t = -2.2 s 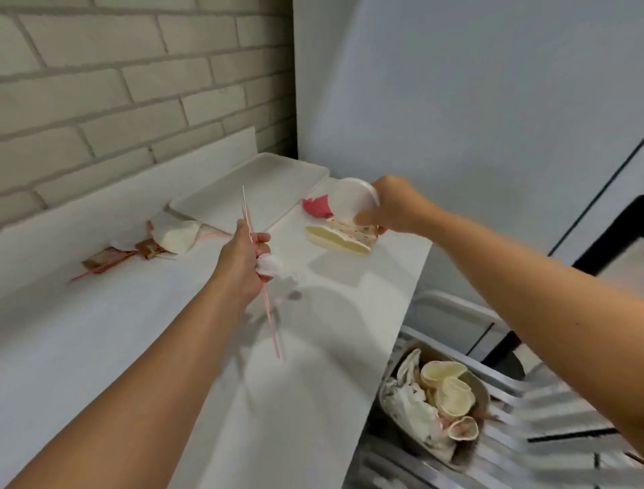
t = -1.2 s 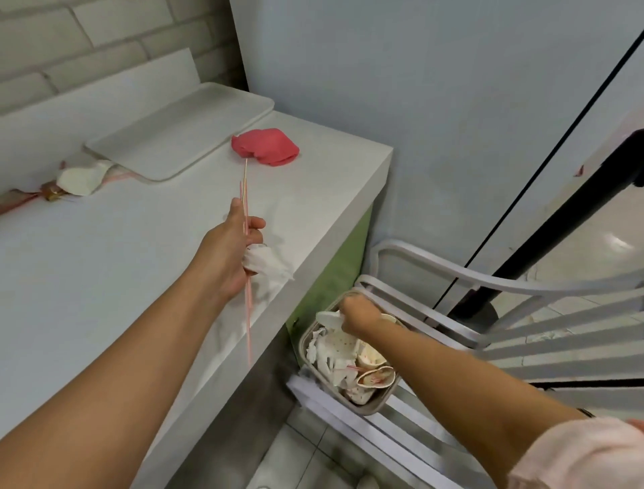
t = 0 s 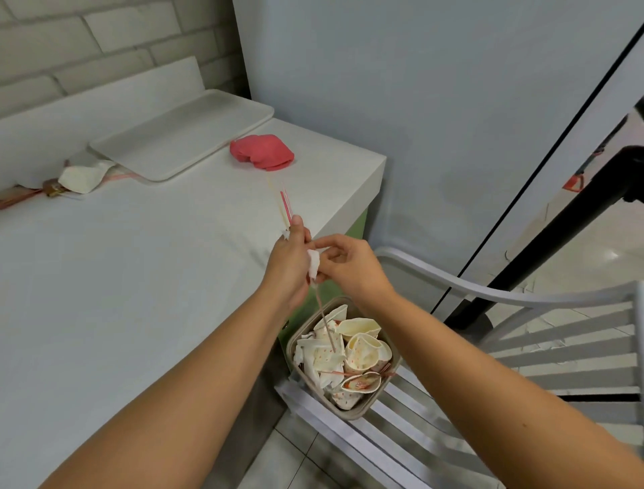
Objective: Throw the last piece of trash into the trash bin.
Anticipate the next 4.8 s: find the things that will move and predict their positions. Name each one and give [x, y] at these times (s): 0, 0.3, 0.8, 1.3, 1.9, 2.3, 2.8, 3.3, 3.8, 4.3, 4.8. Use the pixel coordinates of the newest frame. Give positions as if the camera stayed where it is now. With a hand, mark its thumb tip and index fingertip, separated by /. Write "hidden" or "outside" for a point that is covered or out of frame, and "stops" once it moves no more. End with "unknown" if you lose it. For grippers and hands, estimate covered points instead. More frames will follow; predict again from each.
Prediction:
bunch of straws with white napkin: [312, 264] [326, 242] [355, 240] [351, 280] [349, 305] [343, 313] hidden hidden hidden hidden hidden
crushed white paper cup: [84, 177] [84, 177] [84, 177] [84, 177] [84, 177] [84, 177] [84, 177] [84, 177] [84, 177] [73, 178] outside
left hand: [295, 213]/[311, 239] [325, 225]/[344, 241] [358, 231]/[367, 238] [315, 221]/[323, 219] [276, 225]/[289, 224] [275, 221]/[288, 222] [212, 227]/[227, 233] [89, 215]/[91, 218] [39, 200]/[37, 201] [26, 193]/[26, 196] outside/[4, 191]
right hand: [320, 262]/[312, 246] [333, 266]/[334, 279] [353, 264]/[351, 269] [349, 287]/[351, 292] [349, 311]/[352, 312] [366, 281]/[354, 289] [284, 258]/[289, 266] [147, 230]/[152, 236] [92, 172]/[98, 186] [80, 167]/[81, 168] outside

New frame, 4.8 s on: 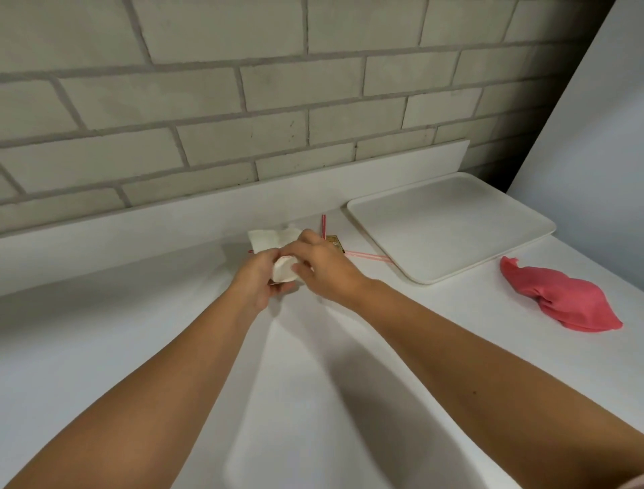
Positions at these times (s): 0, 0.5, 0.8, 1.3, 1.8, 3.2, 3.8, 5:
crushed white paper cup: [277, 252] [262, 251] [257, 251] [240, 248] [237, 244] [335, 250] [630, 488] outside
pink and red straws: [364, 255] [325, 273] [314, 279] [320, 225] [316, 223] [396, 247] outside outside
gold sauce packet: [335, 244] [335, 244] [335, 244] [335, 244] [326, 250] [415, 290] outside hidden
left hand: [287, 251]/[296, 255] [264, 245]/[261, 245] [259, 245]/[257, 243] [243, 242]/[241, 241] [238, 238]/[236, 235] [328, 241]/[311, 210] [585, 410]/[585, 382] outside
right hand: [294, 264]/[281, 251] [357, 260]/[349, 252] [344, 287]/[336, 283] [333, 233]/[332, 241] [328, 237]/[333, 240] [407, 269]/[434, 275] outside outside

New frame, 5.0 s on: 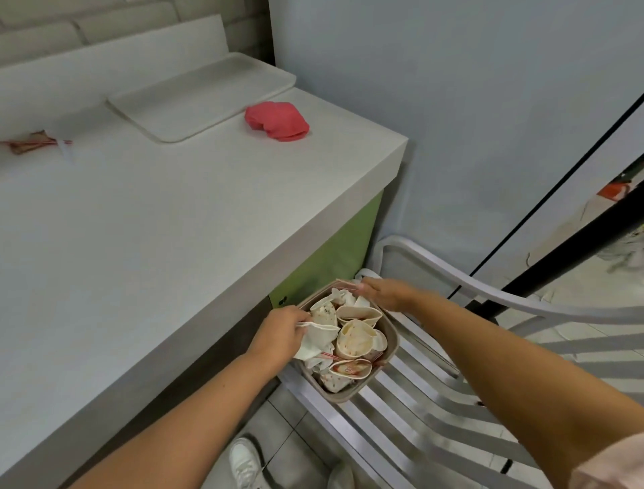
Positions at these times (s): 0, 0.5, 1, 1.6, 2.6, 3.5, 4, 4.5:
crushed white paper cup: [315, 339] [317, 328] [318, 326] [304, 343] [314, 340] stops
pink and red straws: [349, 284] [364, 300] [379, 315] stops
left hand: [305, 324]/[312, 315] [306, 313]/[317, 304] [304, 311]/[319, 303] [285, 301]/[297, 273] [291, 250]/[298, 242] [36, 168]/[38, 147] outside [25, 139]/[38, 148]
right hand: [357, 286]/[360, 291] [344, 308]/[364, 300] [315, 310]/[313, 304] [315, 329]/[299, 310] [319, 292]/[334, 289] [100, 180]/[122, 180] [56, 155]/[65, 148] [64, 148]/[64, 142]

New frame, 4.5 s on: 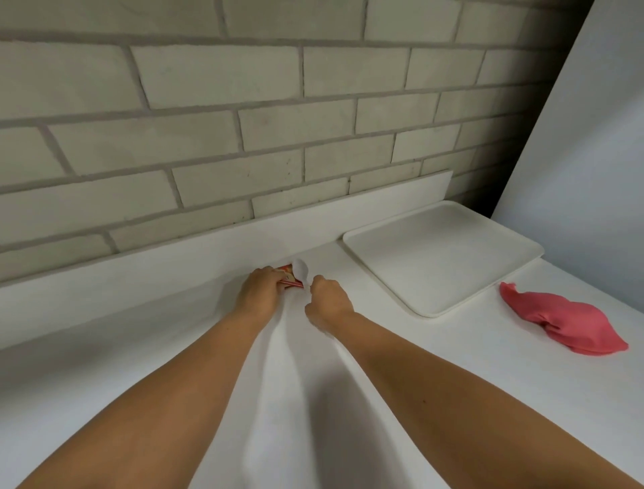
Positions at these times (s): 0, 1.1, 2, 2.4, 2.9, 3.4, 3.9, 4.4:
white plastic spoon: [303, 276] [334, 317] outside outside outside hidden hidden hidden
orange sauce packet with red straw: [288, 276] [308, 311] [640, 467] outside outside outside outside outside
left hand: [282, 282]/[285, 289] [297, 325]/[299, 324] outside/[640, 454] outside outside outside outside outside
right hand: [318, 302]/[314, 291] [349, 352]/[350, 353] outside outside outside outside outside outside

